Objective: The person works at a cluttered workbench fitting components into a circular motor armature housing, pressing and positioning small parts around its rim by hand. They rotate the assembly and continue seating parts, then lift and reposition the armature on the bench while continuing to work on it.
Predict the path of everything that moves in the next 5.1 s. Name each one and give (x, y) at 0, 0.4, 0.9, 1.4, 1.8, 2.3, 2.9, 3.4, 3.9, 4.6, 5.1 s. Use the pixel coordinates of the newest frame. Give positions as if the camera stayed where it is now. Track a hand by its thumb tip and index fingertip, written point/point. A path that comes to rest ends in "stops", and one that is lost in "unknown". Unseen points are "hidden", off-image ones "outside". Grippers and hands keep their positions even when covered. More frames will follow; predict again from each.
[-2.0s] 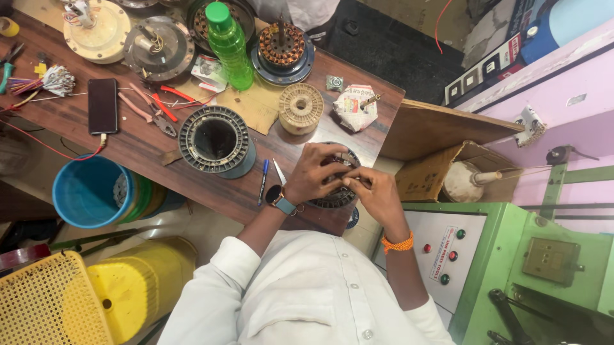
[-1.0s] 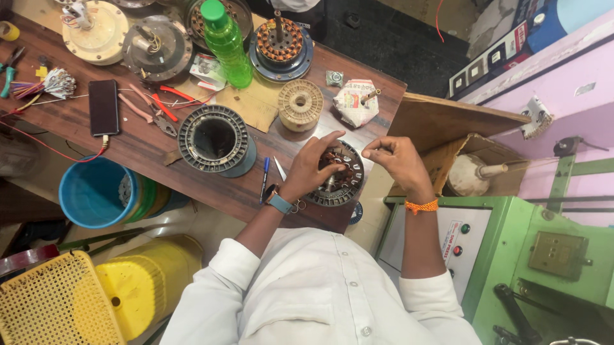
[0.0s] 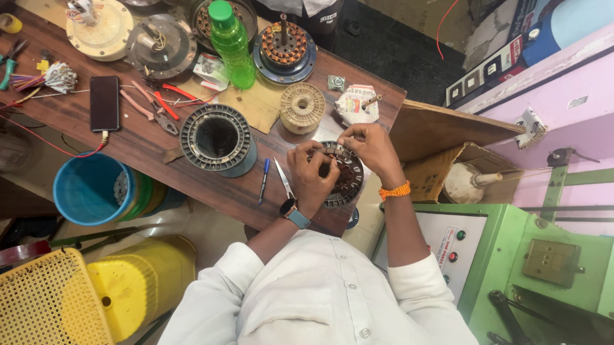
round motor armature with copper windings: (339, 172) (342, 166) (338, 169) (334, 167) (335, 166) (337, 174) (333, 170) (336, 171) (339, 172) (326, 169) (331, 170)
left hand: (333, 162)/(327, 163) (347, 166)/(347, 131) (344, 169)/(347, 154) (331, 158)/(323, 159) (342, 166)/(337, 137) (343, 168)/(347, 151) (330, 163)/(324, 163) (334, 160)/(327, 158) (343, 164)/(339, 130) (333, 164)/(328, 163) (327, 158)/(318, 161)
right hand: (341, 141)/(342, 140) (361, 151)/(361, 151) (343, 175)/(348, 169) (341, 139)/(344, 136) (354, 149)/(353, 149) (346, 175)/(348, 170) (342, 147)/(345, 142) (341, 146)/(341, 148) (358, 159)/(359, 160) (339, 174)/(342, 167) (336, 145)/(337, 145)

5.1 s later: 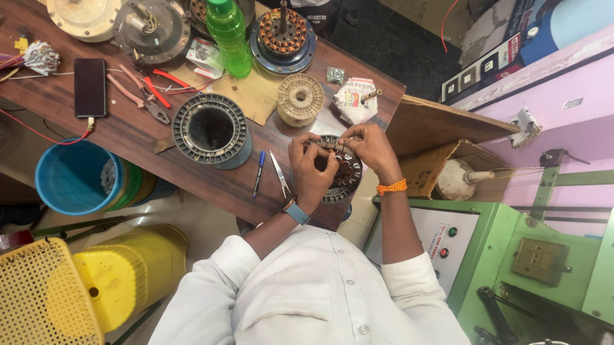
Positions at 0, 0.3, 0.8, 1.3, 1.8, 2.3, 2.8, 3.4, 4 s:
round motor armature with copper windings: (337, 167) (343, 165) (340, 168) (337, 169) (341, 166) (349, 167) (342, 166) (344, 166) (353, 168)
left hand: (333, 155)/(325, 158) (348, 163)/(349, 125) (347, 160)/(353, 142) (339, 161)/(332, 161) (346, 159)/(342, 143) (356, 159)/(360, 142) (348, 162)/(347, 158) (342, 155)/(334, 157) (356, 161)/(362, 128)
right hand: (342, 141)/(342, 141) (367, 149)/(366, 149) (348, 165)/(352, 163) (355, 159)/(356, 154) (350, 142)/(349, 143) (366, 159)/(368, 156) (346, 180)/(349, 175) (345, 137)/(345, 138) (370, 155)/(369, 155)

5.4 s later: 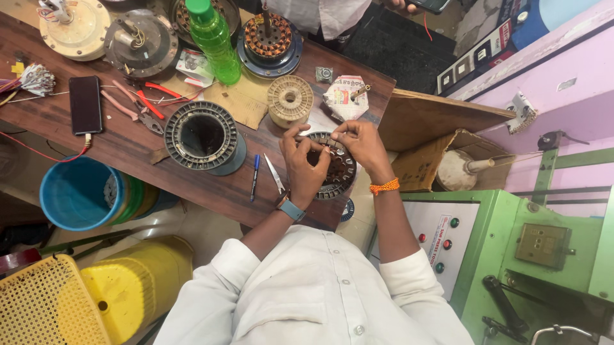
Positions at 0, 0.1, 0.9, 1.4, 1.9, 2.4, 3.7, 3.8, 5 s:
left hand: (327, 150)/(320, 153) (330, 151)/(325, 146) (333, 163)/(340, 150) (327, 151)/(320, 152) (338, 161)/(338, 127) (335, 164)/(342, 151) (342, 162)/(345, 125) (342, 162)/(347, 133) (329, 150)/(322, 148)
right hand: (333, 134)/(334, 135) (337, 136)/(337, 137) (331, 169)/(333, 163) (336, 130)/(339, 128) (356, 148)/(355, 148) (336, 163)/(341, 157) (363, 150)/(361, 151) (357, 151)/(357, 152) (333, 133)/(333, 136)

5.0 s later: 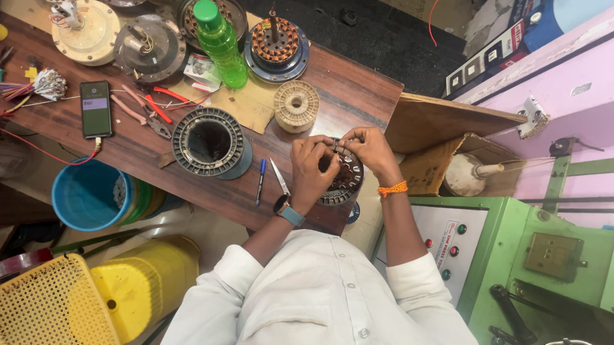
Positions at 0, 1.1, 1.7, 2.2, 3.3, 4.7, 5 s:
left hand: (337, 158)/(330, 157) (333, 164)/(327, 159) (330, 163)/(323, 164) (344, 171)/(344, 135) (331, 163)/(324, 162) (335, 169)/(328, 169) (337, 163)/(330, 164)
right hand: (341, 142)/(341, 144) (343, 165)/(346, 161) (334, 144)/(337, 142) (362, 154)/(362, 155) (339, 148)/(338, 148) (353, 154)/(357, 152) (343, 145)/(345, 145)

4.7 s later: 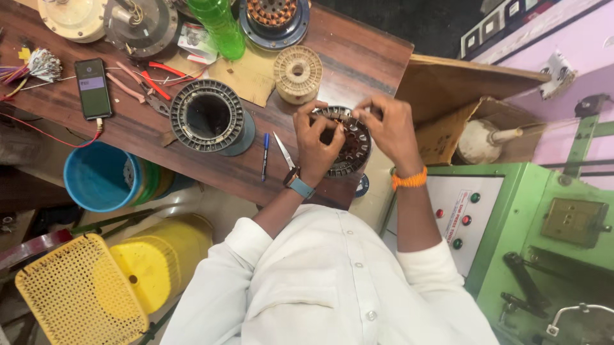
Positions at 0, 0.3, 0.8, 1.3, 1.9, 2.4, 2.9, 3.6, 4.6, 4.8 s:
round motor armature with copper windings: (344, 140) (345, 138) (350, 131) (342, 127) (344, 131) (351, 128) (341, 131) (343, 134) (337, 131) (337, 129)
left hand: (340, 131)/(332, 132) (342, 124)/(334, 126) (354, 125)/(353, 87) (346, 128)/(347, 119) (342, 118)/(333, 121) (353, 128)/(350, 93) (346, 129)/(351, 106) (338, 120)/(331, 122) (345, 132)/(350, 113) (347, 130)/(341, 124)
right hand: (359, 114)/(363, 112) (349, 106)/(350, 106) (371, 118)/(372, 117) (348, 134)/(352, 130) (346, 100)/(347, 100) (368, 112)/(368, 114) (352, 129)/(353, 125) (346, 98)/(347, 99) (348, 131)/(352, 127) (349, 140)/(354, 135)

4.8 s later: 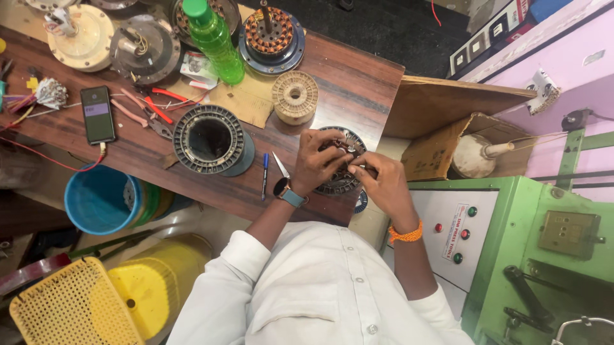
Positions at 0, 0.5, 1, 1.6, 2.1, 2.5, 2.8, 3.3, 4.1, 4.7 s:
left hand: (350, 158)/(344, 153) (344, 149)/(336, 150) (356, 154)/(356, 117) (345, 152)/(339, 152) (346, 152)/(338, 147) (354, 160)/(354, 125) (346, 159)/(351, 148) (339, 148)/(332, 150) (349, 159)/(350, 135) (336, 151)/(330, 151)
right hand: (352, 168)/(357, 163) (345, 130)/(347, 130) (372, 146)/(373, 146) (358, 160)/(359, 156) (354, 136)/(352, 136) (373, 150)/(373, 148) (348, 165)/(350, 160) (351, 127)/(357, 124) (362, 156)/(362, 151) (350, 134)/(354, 132)

